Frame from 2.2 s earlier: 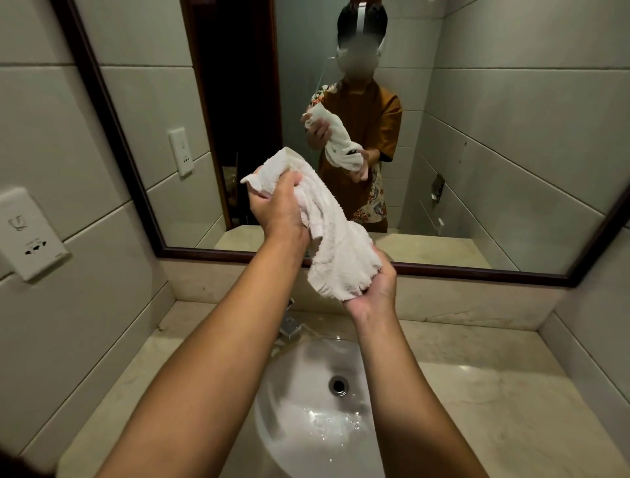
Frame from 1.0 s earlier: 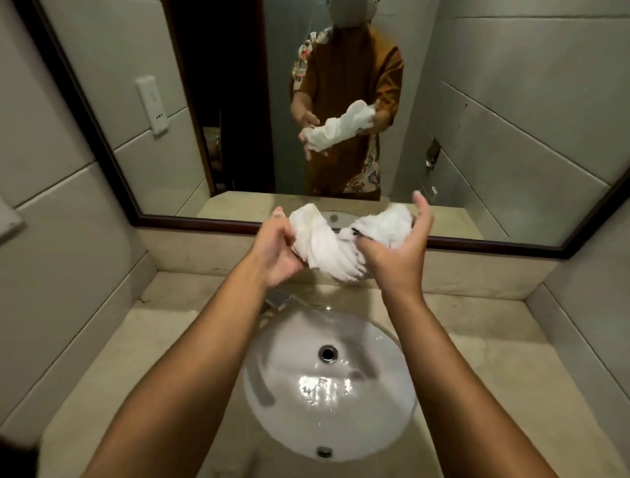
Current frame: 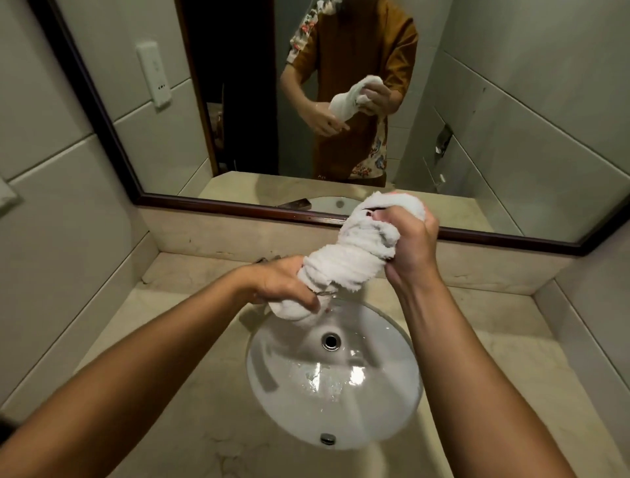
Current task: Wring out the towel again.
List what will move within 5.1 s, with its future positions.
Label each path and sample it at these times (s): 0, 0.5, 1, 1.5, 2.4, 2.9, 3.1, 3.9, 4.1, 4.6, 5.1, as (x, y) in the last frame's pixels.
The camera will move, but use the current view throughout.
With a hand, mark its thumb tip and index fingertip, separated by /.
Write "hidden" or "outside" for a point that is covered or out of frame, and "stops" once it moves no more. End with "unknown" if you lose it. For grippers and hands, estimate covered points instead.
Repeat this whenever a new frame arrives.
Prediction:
white towel: (349, 256) (334, 232) (355, 228) (382, 235) (360, 264) (364, 252) (363, 248) (369, 260) (368, 253) (350, 263) (354, 270)
left hand: (319, 311)/(339, 286) (315, 236)/(312, 215) (353, 199)/(349, 169) (348, 218)/(366, 188) (344, 288)/(337, 254) (347, 259)/(356, 212) (342, 255)/(356, 208) (351, 275)/(355, 224) (354, 291)/(349, 270) (345, 271)/(353, 272) (333, 298)/(338, 281)
right hand: (374, 218)/(377, 202) (351, 231)/(356, 203) (370, 232)/(329, 247) (424, 213)/(385, 213) (375, 260)/(363, 246) (381, 234)/(394, 238) (380, 233)/(367, 244) (385, 248)/(388, 245) (386, 233)/(383, 234) (366, 239)/(368, 244) (374, 229)/(365, 227)

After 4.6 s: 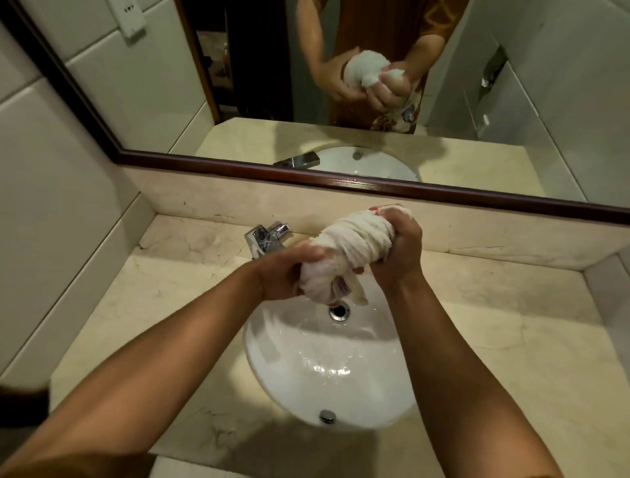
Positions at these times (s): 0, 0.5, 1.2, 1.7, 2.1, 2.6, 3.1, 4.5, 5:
white towel: (349, 248) (354, 257) (376, 278) (375, 254) (362, 256) (356, 268) (379, 281) (352, 281) (365, 302)
left hand: (338, 264)/(354, 258) (323, 296)/(333, 271) (344, 280)/(353, 227) (355, 312)/(367, 274) (349, 302)/(345, 266) (328, 277)/(320, 245) (358, 284)/(345, 255) (311, 276)/(314, 262) (329, 283)/(338, 270)
right hand: (373, 216)/(375, 223) (385, 204)/(374, 199) (399, 264)/(390, 253) (390, 232)/(379, 213) (377, 230)/(380, 202) (375, 267)/(362, 255) (405, 265)/(405, 256) (369, 276)/(374, 284) (374, 294)/(363, 295)

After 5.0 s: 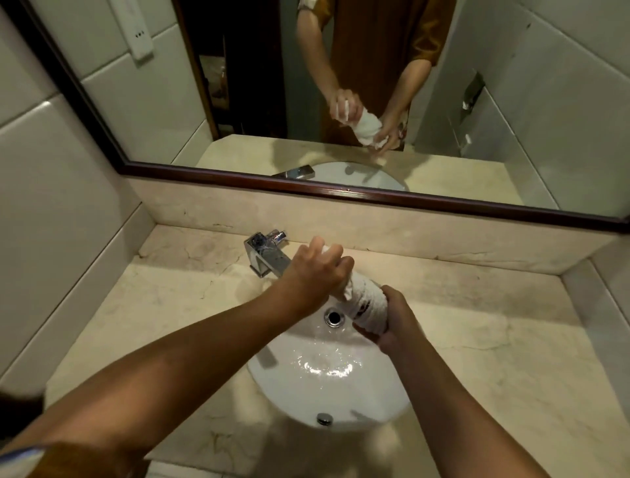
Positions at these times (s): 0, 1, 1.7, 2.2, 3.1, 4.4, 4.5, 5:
white towel: (360, 298) (351, 252) (362, 283) (365, 291) (339, 250) (342, 248) (348, 248) (351, 226)
left hand: (326, 281)/(334, 268) (337, 290)/(344, 262) (343, 263)/(345, 250) (352, 274)/(358, 253) (343, 284)/(338, 261) (350, 212)/(355, 227) (337, 202)/(353, 221) (357, 209)/(368, 200)
right hand: (368, 290)/(358, 292) (372, 229)/(377, 235) (382, 257)/(356, 272) (373, 284)/(357, 276) (354, 228)/(364, 222) (340, 253)/(345, 242) (367, 256)/(361, 244) (388, 212)/(377, 216)

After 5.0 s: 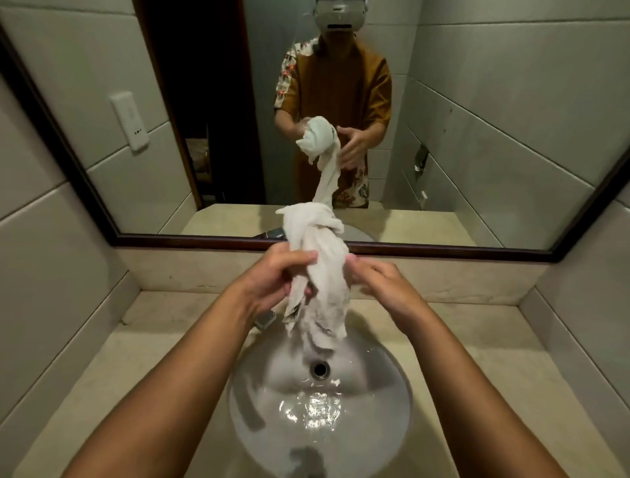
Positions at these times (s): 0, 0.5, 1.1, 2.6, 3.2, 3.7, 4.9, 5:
white towel: (317, 271) (333, 313) (325, 287) (324, 312) (313, 302) (318, 267) (295, 243) (296, 236)
left hand: (318, 257)/(328, 249) (313, 246)/(290, 250) (304, 219)/(303, 222) (245, 213)/(280, 244) (217, 230)/(229, 220) (198, 167)/(194, 161) (171, 100)/(139, 43) (179, 111)/(180, 63)
right hand: (344, 257)/(339, 261) (352, 243)/(332, 241) (389, 222)/(382, 220) (406, 223)/(372, 251) (390, 243)/(387, 247) (434, 239)/(429, 237) (449, 239)/(471, 215) (446, 249)/(454, 203)

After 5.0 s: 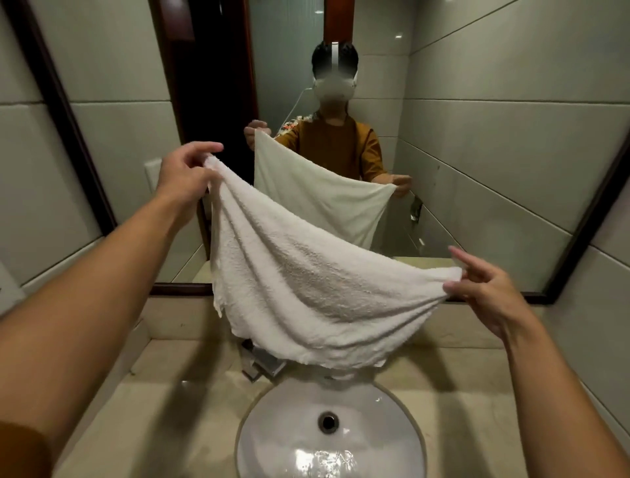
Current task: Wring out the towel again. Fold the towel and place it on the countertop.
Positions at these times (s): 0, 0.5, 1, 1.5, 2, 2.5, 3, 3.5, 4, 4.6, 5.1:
white towel: (310, 281) (341, 289) (345, 349) (337, 298) (325, 301) (236, 299) (136, 327) outside outside outside outside
left hand: (218, 181)/(222, 147) (230, 188)/(226, 191) (316, 212)/(326, 221) (349, 205)/(351, 213) (266, 218)/(277, 219) (169, 226)/(173, 210) (62, 281)/(57, 262) outside/(82, 464) outside/(92, 469) outside outside
right hand: (441, 291)/(445, 251) (466, 252)/(463, 245) (399, 242)/(384, 242) (365, 228)/(355, 220) (379, 245)/(391, 254) (291, 257)/(296, 248) (195, 292)/(196, 283) (223, 440)/(214, 430) (206, 430)/(211, 414) (209, 459)/(234, 449) (208, 466)/(212, 463)

